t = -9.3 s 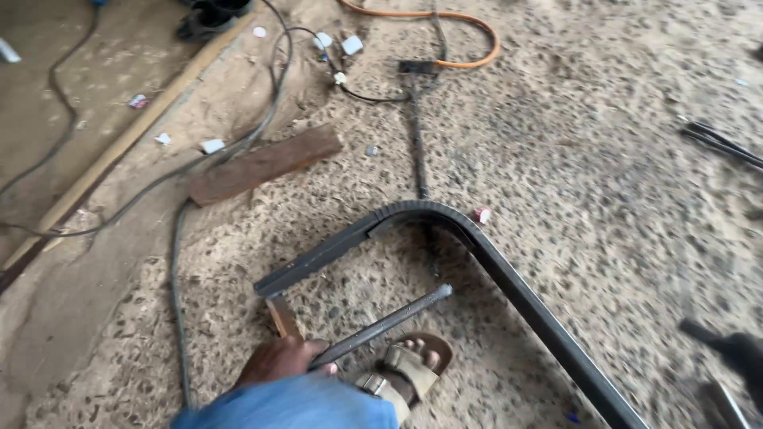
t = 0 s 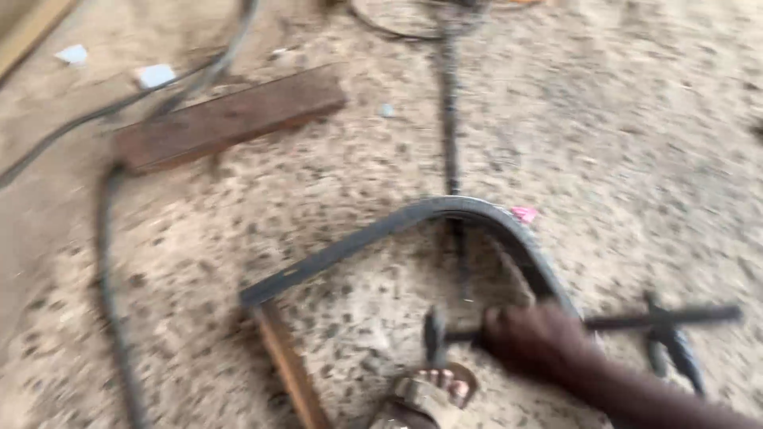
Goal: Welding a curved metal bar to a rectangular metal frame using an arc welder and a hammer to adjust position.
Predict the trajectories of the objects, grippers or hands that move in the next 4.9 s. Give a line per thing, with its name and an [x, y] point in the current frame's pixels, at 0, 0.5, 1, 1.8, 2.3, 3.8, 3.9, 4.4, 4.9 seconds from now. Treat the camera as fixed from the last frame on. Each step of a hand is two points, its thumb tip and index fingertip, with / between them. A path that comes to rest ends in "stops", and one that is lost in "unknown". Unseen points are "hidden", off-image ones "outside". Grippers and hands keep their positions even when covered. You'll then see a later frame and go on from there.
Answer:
small hammer with long steel handle: [578, 327] [565, 340] [586, 364] [390, 418] hidden [436, 270] [452, 281] [460, 260] [456, 262]
black welding electrode holder with rod: [674, 346] [674, 346] [674, 346] [582, 309] outside [629, 417] [648, 427] [649, 350] [575, 336]
right hand: [488, 330]/[506, 324] [499, 305]/[512, 304] [513, 320]/[524, 327] [575, 302]/[589, 304] outside [582, 395]/[626, 388] [581, 393]/[629, 382] [594, 334]/[624, 336] [542, 336]/[572, 350]

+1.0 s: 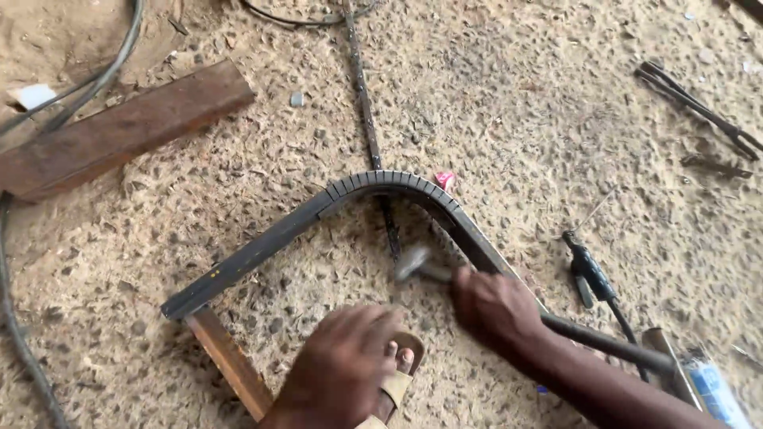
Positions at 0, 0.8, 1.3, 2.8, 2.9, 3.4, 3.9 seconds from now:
small hammer with long steel handle: [531, 316] [336, 376] hidden [394, 244] [408, 253] [411, 230] [406, 233]
black welding electrode holder with rod: [589, 273] [544, 272] outside [543, 346] [561, 355] [555, 283] [511, 287]
left hand: [386, 343]/[383, 305] outside/[284, 424] unknown
right hand: [462, 281]/[475, 288] [539, 266]/[554, 268] outside/[726, 415] [505, 335]/[550, 326] [507, 334]/[553, 321] [511, 276]/[541, 277] [483, 291]/[512, 302]

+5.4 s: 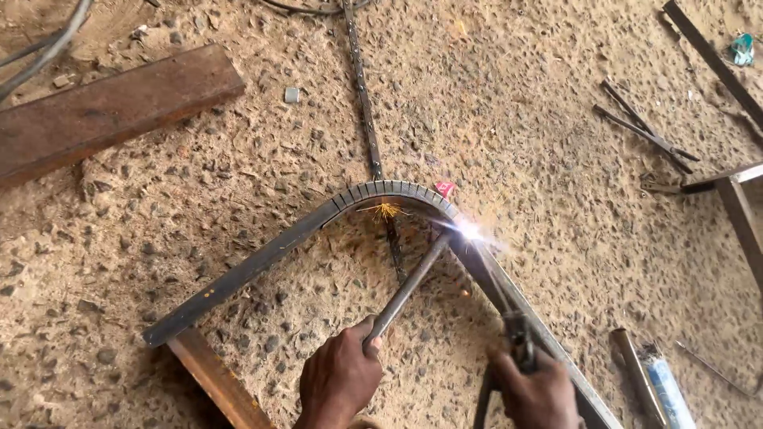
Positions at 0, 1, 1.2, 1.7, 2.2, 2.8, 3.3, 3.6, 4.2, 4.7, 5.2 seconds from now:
small hammer with long steel handle: [396, 303] [396, 304] [394, 303] [393, 306] [394, 302] [395, 301] [396, 300] [395, 303] [396, 302] [391, 283] [442, 423]
black welding electrode holder with rod: [521, 346] [472, 345] [470, 344] [468, 345] [449, 367] [443, 358] [445, 355] [447, 353] [453, 354] [564, 277] [513, 311]
left hand: [371, 344]/[363, 333] [372, 343]/[364, 327] [372, 342]/[363, 328] [374, 339]/[364, 325] [372, 341]/[365, 324] [373, 340]/[364, 326] [373, 337]/[365, 323] [374, 339]/[366, 328] [374, 337]/[366, 325] [365, 321]/[357, 307] [386, 383]/[383, 375]
right hand: [496, 352]/[503, 372] [450, 351]/[472, 366] [448, 351]/[471, 364] [444, 349]/[467, 363] [425, 375]/[450, 366] [427, 370]/[450, 366] [424, 363]/[446, 358] [426, 364]/[448, 361] [437, 366]/[458, 358] [552, 287]/[566, 286] unknown

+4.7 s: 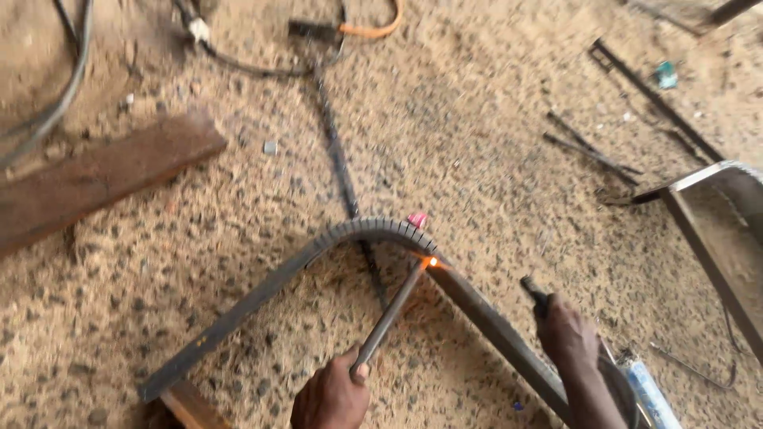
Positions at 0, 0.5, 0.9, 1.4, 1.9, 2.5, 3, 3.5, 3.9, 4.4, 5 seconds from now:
small hammer with long steel handle: [381, 328] outside outside [404, 307] [397, 306] [398, 296] [411, 318] [415, 343] outside [331, 412] [308, 368]
black welding electrode holder with rod: [542, 304] [497, 341] [497, 341] [497, 341] [497, 341] [497, 341] [497, 341] [497, 341] [497, 341] [506, 325] [589, 409]
left hand: [359, 368]/[351, 355] [384, 428]/[381, 420] [331, 382]/[331, 378] [132, 306]/[159, 307] [145, 313]/[165, 305] [158, 307]/[176, 297] [154, 302]/[173, 294] [177, 304]/[193, 293] [323, 428]/[342, 408] outside/[300, 425] [308, 401]/[305, 384]

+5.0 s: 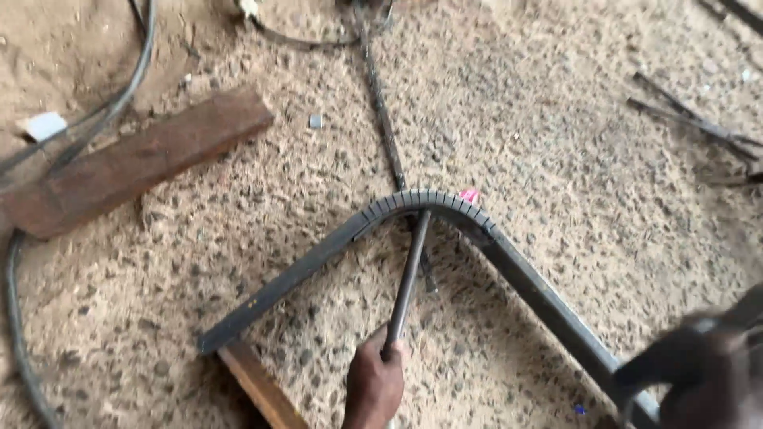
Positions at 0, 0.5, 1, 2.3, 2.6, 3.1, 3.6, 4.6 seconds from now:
small hammer with long steel handle: [404, 298] [407, 301] [376, 317] stops
black welding electrode holder with rod: [691, 352] [494, 322] [484, 321] [501, 310] [504, 308] [502, 313] [507, 313] [500, 331]
left hand: [398, 340]/[392, 329] [404, 347]/[399, 336] [445, 346]/[449, 333] [469, 354]/[480, 366] [466, 352]/[479, 360] [464, 350]/[476, 353] [464, 391]/[467, 386] [469, 352]/[472, 361]
right hand: [684, 325]/[678, 325] [470, 319]/[496, 311] [456, 324]/[477, 326] [471, 309]/[519, 278] [472, 310]/[524, 276] [473, 311]/[526, 277] [472, 310]/[518, 293] [469, 327]/[510, 330]

